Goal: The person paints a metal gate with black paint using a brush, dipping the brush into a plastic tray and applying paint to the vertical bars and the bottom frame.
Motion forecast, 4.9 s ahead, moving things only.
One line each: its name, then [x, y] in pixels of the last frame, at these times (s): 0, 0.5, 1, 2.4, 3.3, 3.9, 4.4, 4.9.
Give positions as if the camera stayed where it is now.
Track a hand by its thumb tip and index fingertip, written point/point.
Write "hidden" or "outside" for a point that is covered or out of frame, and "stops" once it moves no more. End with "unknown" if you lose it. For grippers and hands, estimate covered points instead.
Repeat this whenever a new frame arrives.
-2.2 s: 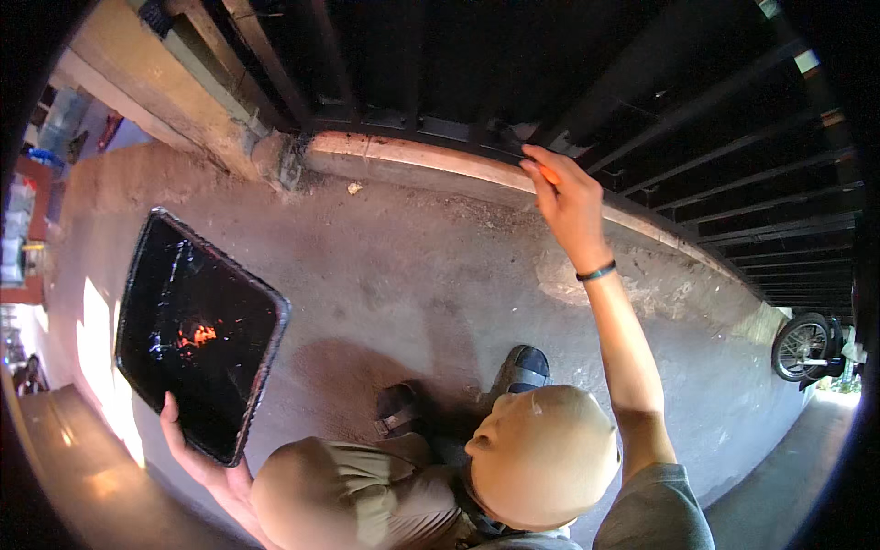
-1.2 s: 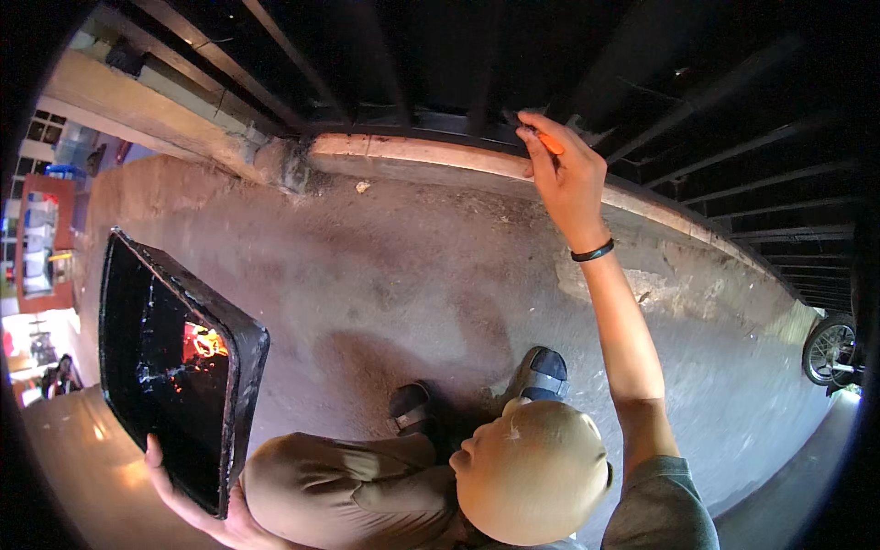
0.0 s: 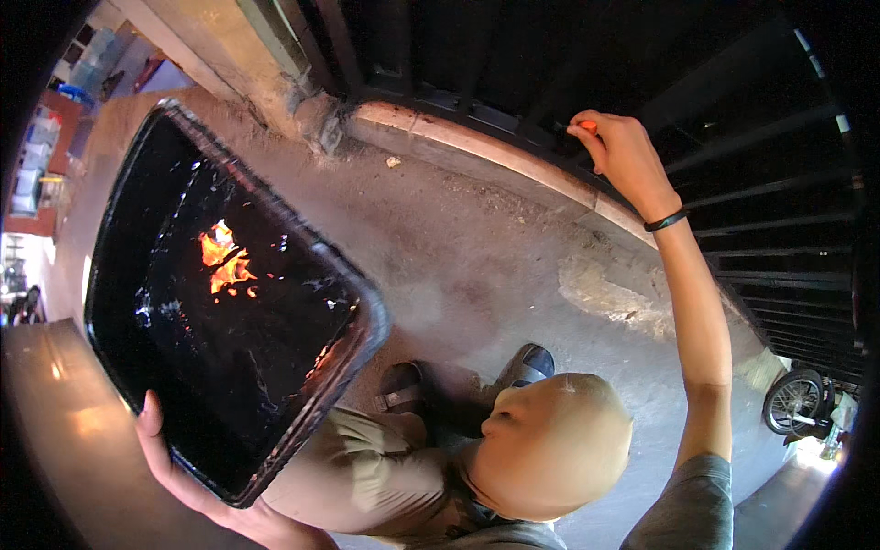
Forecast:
black plastic paint tray: [220, 305] [241, 298] [221, 301] [202, 198] [356, 209] [299, 183] [304, 196] [302, 196]
paintbrush with orange-tipped handle: [573, 128] [581, 140] [577, 167] [688, 260] [419, 177] [375, 181] [395, 199] [425, 112]
left hand: [231, 427]/[148, 390] [220, 436]/[148, 386] [155, 393]/[167, 347] [84, 308]/[115, 244] [299, 206]/[319, 194] [251, 191]/[274, 180] [253, 210]/[273, 193] [254, 214]/[274, 202]
right hand: [576, 130]/[582, 126] [581, 149]/[582, 134] [576, 179]/[581, 157] [740, 289]/[711, 274] [458, 138]/[464, 157] [378, 175]/[384, 166] [408, 185]/[410, 183] [480, 76]/[466, 95]

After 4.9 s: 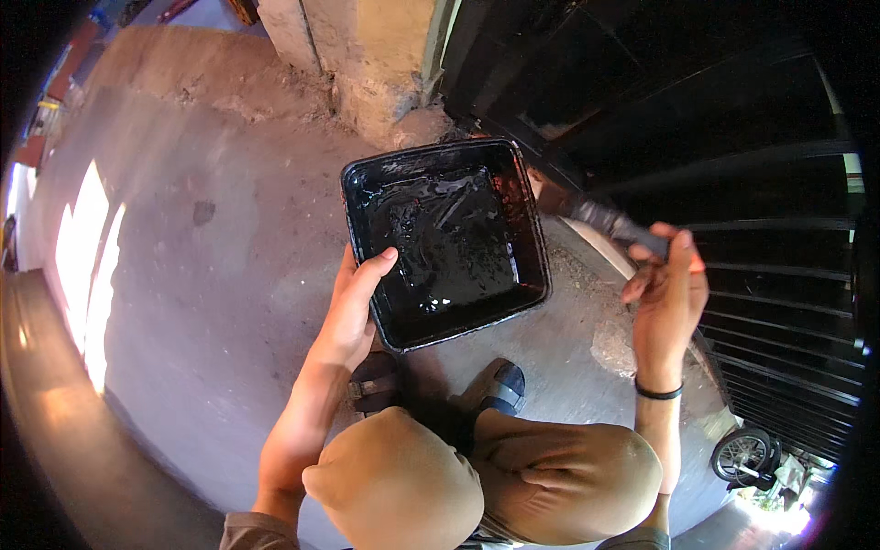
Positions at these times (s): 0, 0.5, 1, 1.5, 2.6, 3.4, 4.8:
black plastic paint tray: [444, 242] [389, 263] [385, 265] [370, 268] [398, 245] [391, 227] [458, 238]
paintbrush with orange-tipped handle: [619, 227] [562, 149] [565, 146] [568, 142] [527, 246] [548, 274] [585, 311]
left hand: [387, 250]/[391, 231] [337, 286]/[338, 259] [328, 286]/[335, 260] [313, 287]/[330, 267] [345, 262]/[350, 233] [335, 255]/[346, 234] [413, 263]/[416, 241]
right hand: [684, 238]/[654, 230] [563, 161]/[566, 142] [568, 152]/[570, 134] [571, 149]/[574, 135] [540, 232]/[540, 232] [576, 279]/[566, 268] [605, 315]/[592, 303]

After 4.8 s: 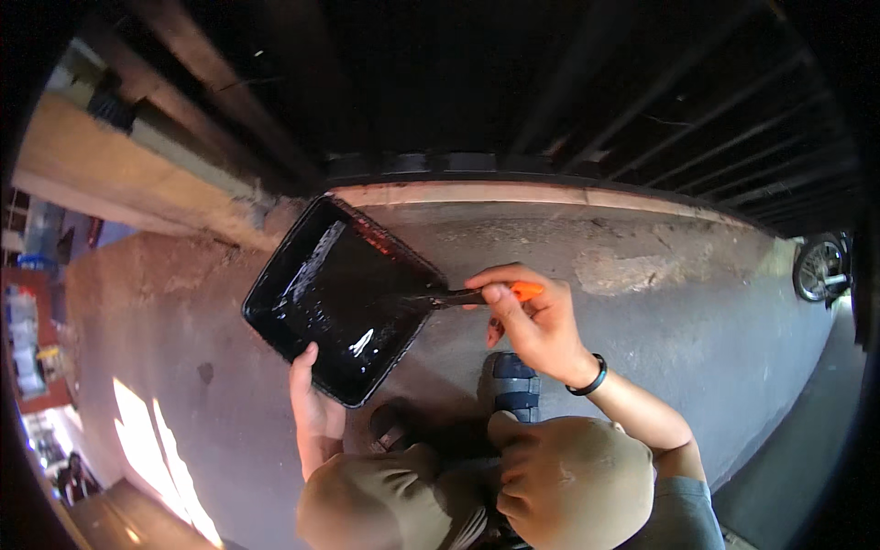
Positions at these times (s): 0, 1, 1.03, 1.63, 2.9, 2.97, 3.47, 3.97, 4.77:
black plastic paint tray: [344, 298] [296, 351] [295, 350] [295, 351] [293, 349] [296, 349] [290, 350] stops
paintbrush with orange-tipped handle: [467, 297] [353, 162] [353, 162] [353, 156] [350, 153] [346, 153] [343, 148] [304, 141] [301, 120]
left hand: [310, 345]/[319, 320] [280, 398]/[282, 375] stops
right hand: [490, 288]/[476, 282] [363, 169]/[355, 155] [361, 169]/[354, 154] [360, 164]/[351, 149] [348, 156]/[349, 143] [342, 157]/[342, 143] [340, 153]/[344, 140] [300, 149]/[307, 134] [301, 128]/[311, 113]

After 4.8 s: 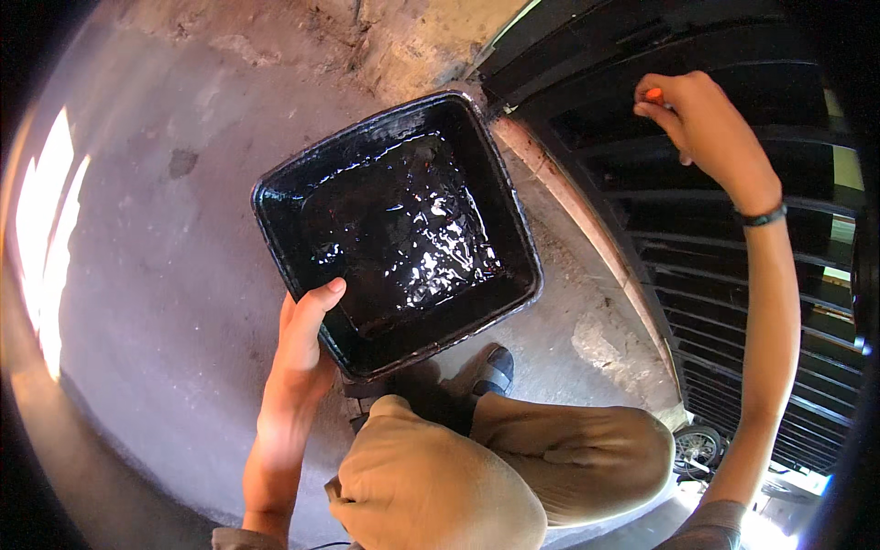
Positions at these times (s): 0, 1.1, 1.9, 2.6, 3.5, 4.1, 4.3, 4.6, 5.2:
black plastic paint tray: [397, 234] [389, 231] [93, 239] [136, 232] [188, 255] [159, 288] [172, 277] [205, 269] [214, 253]
paintbrush with orange-tipped handle: [643, 99] [679, 193] [649, 172] [652, 142] [629, 141] [579, 161] [594, 171] [597, 144] [599, 144]
left hand: [339, 284]/[351, 249] [321, 281]/[328, 242] unknown
right hand: [641, 105]/[651, 105] [670, 212]/[685, 184] [644, 179]/[654, 167] [633, 160]/[659, 151] [608, 164]/[635, 153] [571, 172]/[583, 159] [591, 178]/[601, 161] [599, 148]/[603, 138] [601, 145]/[602, 136]

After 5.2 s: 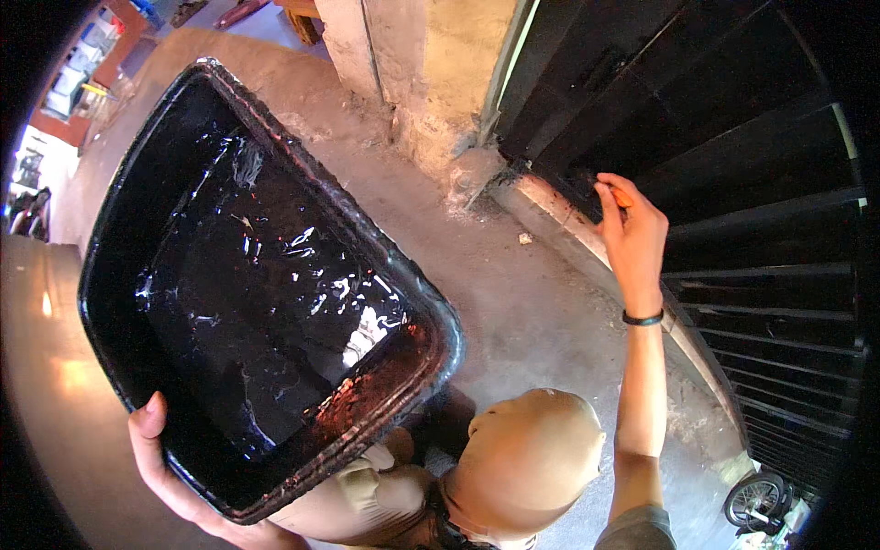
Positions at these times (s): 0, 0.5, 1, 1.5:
black plastic paint tray: [261, 291] [277, 291] [273, 297] [225, 301]
paintbrush with orange-tipped handle: [605, 190] [597, 178] [572, 217] [556, 184]
left hand: [155, 413]/[154, 366] [197, 439]/[144, 393] [152, 415]/[146, 364] [177, 438]/[126, 391]
right hand: [605, 191]/[608, 181] [598, 178]/[605, 177] [568, 213]/[581, 216] [557, 188]/[564, 192]

